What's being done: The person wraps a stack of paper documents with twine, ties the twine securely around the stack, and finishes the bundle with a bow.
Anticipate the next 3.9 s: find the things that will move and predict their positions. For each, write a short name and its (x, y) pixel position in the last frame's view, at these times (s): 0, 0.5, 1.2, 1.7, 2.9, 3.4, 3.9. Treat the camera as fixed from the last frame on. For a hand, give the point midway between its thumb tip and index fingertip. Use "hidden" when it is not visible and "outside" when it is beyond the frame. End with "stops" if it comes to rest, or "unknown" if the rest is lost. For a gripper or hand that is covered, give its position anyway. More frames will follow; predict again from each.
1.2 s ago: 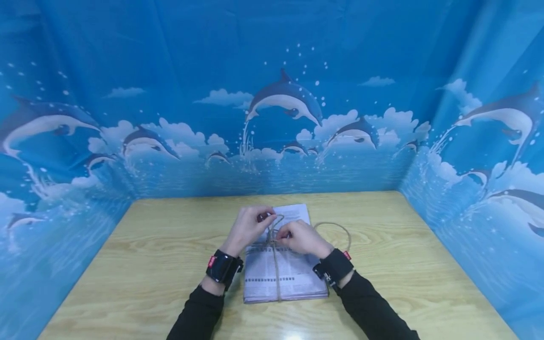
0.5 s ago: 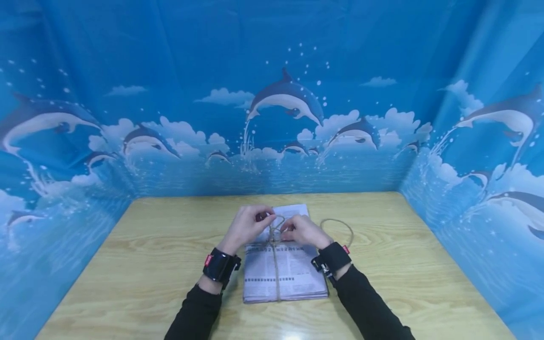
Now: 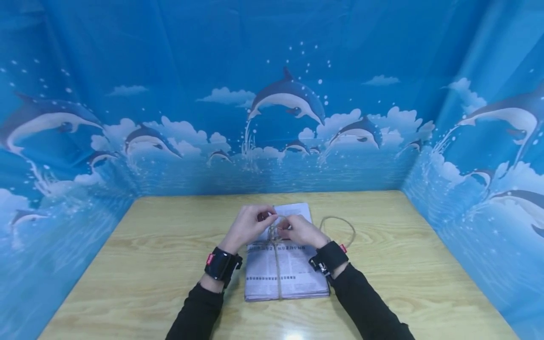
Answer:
left hand: (276, 216) (275, 216) (263, 225) (277, 232) (273, 246) stops
right hand: (276, 232) (279, 232) (279, 230) (281, 231) (300, 225) (296, 232) (297, 232)

